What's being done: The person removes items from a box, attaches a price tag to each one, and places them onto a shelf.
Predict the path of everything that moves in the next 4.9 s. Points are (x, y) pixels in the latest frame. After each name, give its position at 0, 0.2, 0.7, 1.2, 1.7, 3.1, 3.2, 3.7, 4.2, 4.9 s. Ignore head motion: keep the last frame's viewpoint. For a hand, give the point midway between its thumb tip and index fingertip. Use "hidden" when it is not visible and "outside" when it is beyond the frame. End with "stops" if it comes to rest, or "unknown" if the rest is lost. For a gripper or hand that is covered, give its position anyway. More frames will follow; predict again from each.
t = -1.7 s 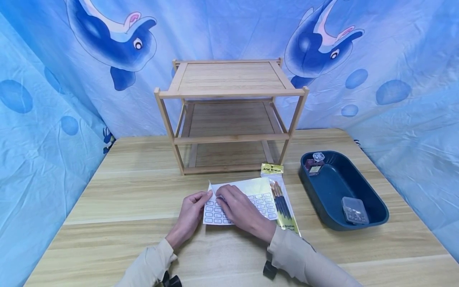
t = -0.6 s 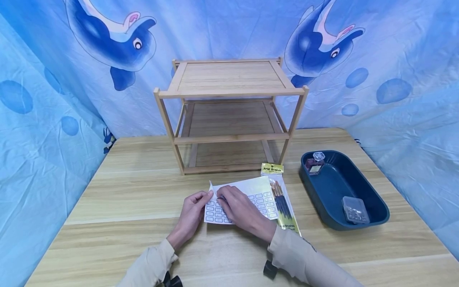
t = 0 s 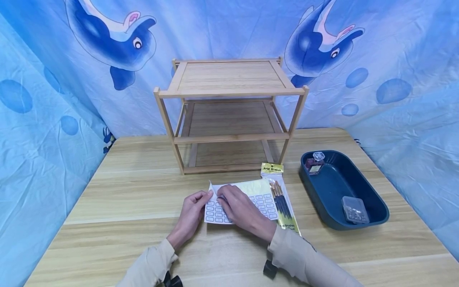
white sheet of price labels: (240, 202) (241, 202) (240, 202) (240, 203) (240, 205) (235, 209) (234, 209) (232, 210) (228, 210) (227, 210)
small price tag sticker: hidden hidden hidden hidden hidden (223, 195) (223, 195) (227, 194) (230, 195) (233, 195)
left hand: (209, 197) (209, 197) (209, 197) (208, 198) (209, 199) (204, 197) (203, 197) (198, 202) (193, 206) (190, 205)
right hand: (213, 200) (214, 200) (214, 201) (213, 200) (214, 201) (219, 195) (220, 194) (223, 194) (224, 195) (229, 195)

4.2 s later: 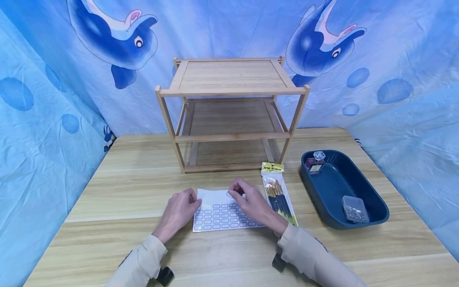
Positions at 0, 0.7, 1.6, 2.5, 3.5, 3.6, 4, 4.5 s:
small price tag sticker: (230, 194) (234, 194) (231, 197) (235, 192) (246, 193) (249, 193) (256, 193) (264, 193)
left hand: (193, 204) (191, 204) (226, 202) (228, 194) (238, 198) (241, 198) (248, 198) (257, 197)
right hand: (225, 194) (230, 194) (229, 198) (235, 195) (247, 197) (250, 197) (257, 196) (265, 196)

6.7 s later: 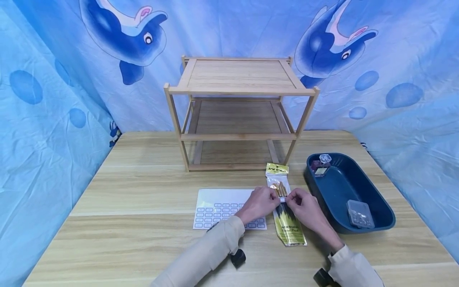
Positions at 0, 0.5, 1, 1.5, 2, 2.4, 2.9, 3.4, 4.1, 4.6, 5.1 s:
left hand: (273, 206) (271, 205) (272, 205) (273, 205) (275, 206) (276, 206) (273, 206) (271, 206) (269, 199) (268, 196) (266, 189)

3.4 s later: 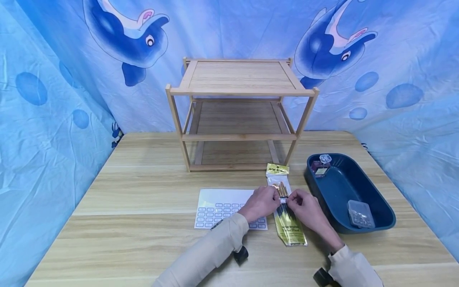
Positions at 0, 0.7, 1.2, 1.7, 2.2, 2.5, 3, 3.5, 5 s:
white sheet of price labels: (232, 209) (232, 209) (232, 209) (232, 209) (232, 209) (232, 209) (243, 210) stops
small price tag sticker: (283, 201) (283, 200) (283, 200) (283, 200) (283, 200) (284, 200) (284, 197) (285, 195) (287, 190)
yellow pack of artist brushes: (284, 204) (284, 204) (284, 204) (284, 204) (284, 204) (285, 203) (285, 202) (285, 199) (287, 194)
left hand: (272, 206) (269, 199) (268, 196) (266, 189) (266, 193) (268, 192) (271, 184) (270, 183) (252, 171)
right hand: (287, 202) (289, 200) (291, 198) (291, 198) (291, 198) (291, 198) (292, 196) (290, 192) (292, 189)

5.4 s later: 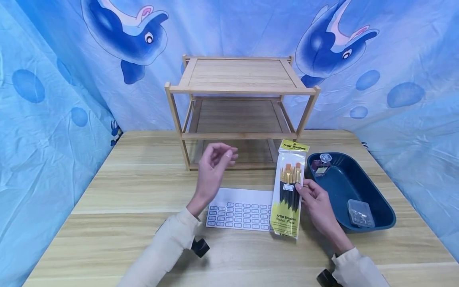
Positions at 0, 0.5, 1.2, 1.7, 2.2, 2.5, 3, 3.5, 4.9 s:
small price tag sticker: (288, 187) (290, 184) (292, 183) (295, 179) (300, 165) (299, 153) (297, 130) (288, 110) (264, 70)
yellow pack of artist brushes: (288, 191) (290, 187) (292, 185) (296, 180) (301, 165) (299, 153) (298, 131) (289, 111) (264, 72)
left hand: (227, 151) (176, 115) (157, 86) (163, 79) stops
right hand: (293, 186) (295, 183) (297, 181) (302, 176) (308, 162) (307, 150) (306, 127) (299, 108) (272, 68)

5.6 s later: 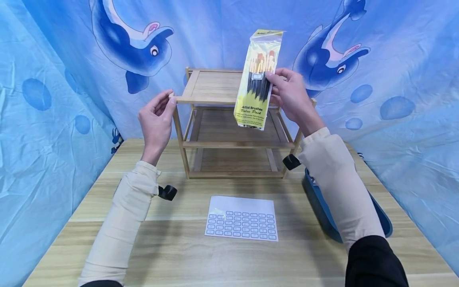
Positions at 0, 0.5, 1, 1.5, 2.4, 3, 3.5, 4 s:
small price tag sticker: (257, 77) (252, 71) (246, 72) (243, 72) (243, 77) (242, 79) stops
yellow pack of artist brushes: (257, 80) (252, 74) (247, 76) (244, 77) (244, 81) (243, 83) stops
right hand: (263, 73) (257, 70) (252, 71) (250, 71) (245, 78) (245, 80) (256, 66) (265, 66)

